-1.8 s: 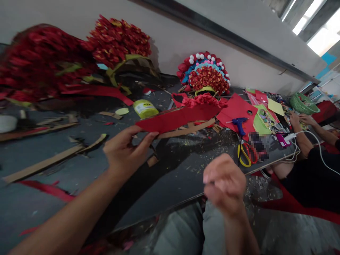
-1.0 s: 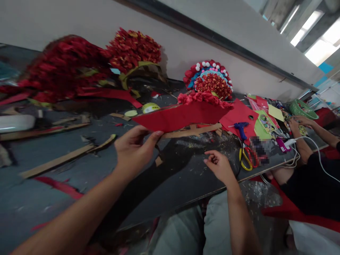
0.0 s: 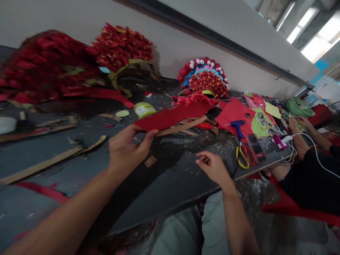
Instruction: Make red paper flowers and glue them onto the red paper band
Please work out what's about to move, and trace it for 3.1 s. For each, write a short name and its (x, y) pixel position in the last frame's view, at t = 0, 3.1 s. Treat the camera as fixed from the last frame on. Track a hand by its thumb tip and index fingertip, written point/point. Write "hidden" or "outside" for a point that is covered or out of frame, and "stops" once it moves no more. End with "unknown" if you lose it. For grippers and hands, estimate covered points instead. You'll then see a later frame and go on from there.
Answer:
red paper band headpiece with flowers: (178, 115) (180, 123)
right hand: (196, 162)/(194, 158) (254, 155)/(251, 159)

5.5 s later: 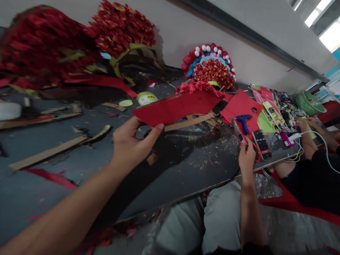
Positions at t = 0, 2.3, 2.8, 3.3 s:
red utility knife: (239, 132) (227, 139) stops

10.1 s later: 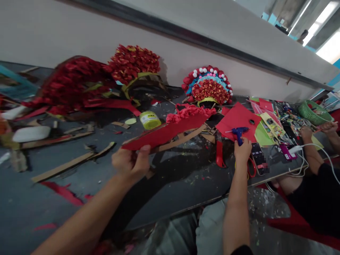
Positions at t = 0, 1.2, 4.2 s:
red paper band headpiece with flowers: (171, 130) hidden (153, 121)
blue glue gun: (239, 133) (240, 134) (248, 123)
right hand: (236, 139)/(240, 136) (228, 140)/(227, 140) (246, 126)/(247, 125)

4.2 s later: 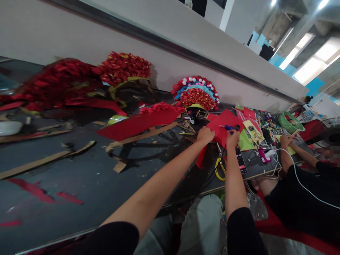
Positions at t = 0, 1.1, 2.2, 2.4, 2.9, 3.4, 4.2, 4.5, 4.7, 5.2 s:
red paper sheet: (224, 125) (208, 138) (197, 144) (196, 144) (195, 143) stops
small dark round disc: hidden hidden (220, 128) (220, 128) (220, 127) (220, 127) (222, 129) (222, 129) (217, 137) (221, 131)
left hand: (216, 128)/(213, 126) (193, 154)/(198, 148) (174, 171)/(179, 163) (173, 171)/(178, 164) (172, 171)/(177, 165) stops
right hand: (229, 131)/(230, 131) (230, 131)/(231, 131) (220, 127)/(222, 125) (222, 129)/(220, 127) (224, 129)/(221, 126) (223, 128)/(221, 127) (230, 126)/(230, 124) (225, 131)/(223, 129) (219, 138)/(216, 136) (223, 134)/(220, 131)

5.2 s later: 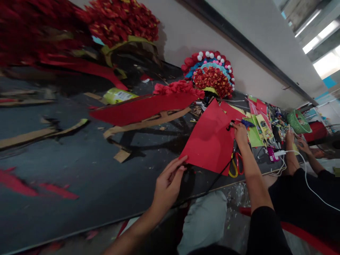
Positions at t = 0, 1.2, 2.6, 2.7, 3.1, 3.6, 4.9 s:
small dark round disc: (231, 124) (231, 124) (228, 127) (225, 129) (231, 122) (226, 130) (224, 130)
right hand: (235, 128)/(230, 124) (235, 125)/(230, 122) (233, 128)/(228, 125) (230, 130)/(226, 127) (234, 124)/(230, 121) (231, 133)/(227, 129) (228, 131)/(224, 127)

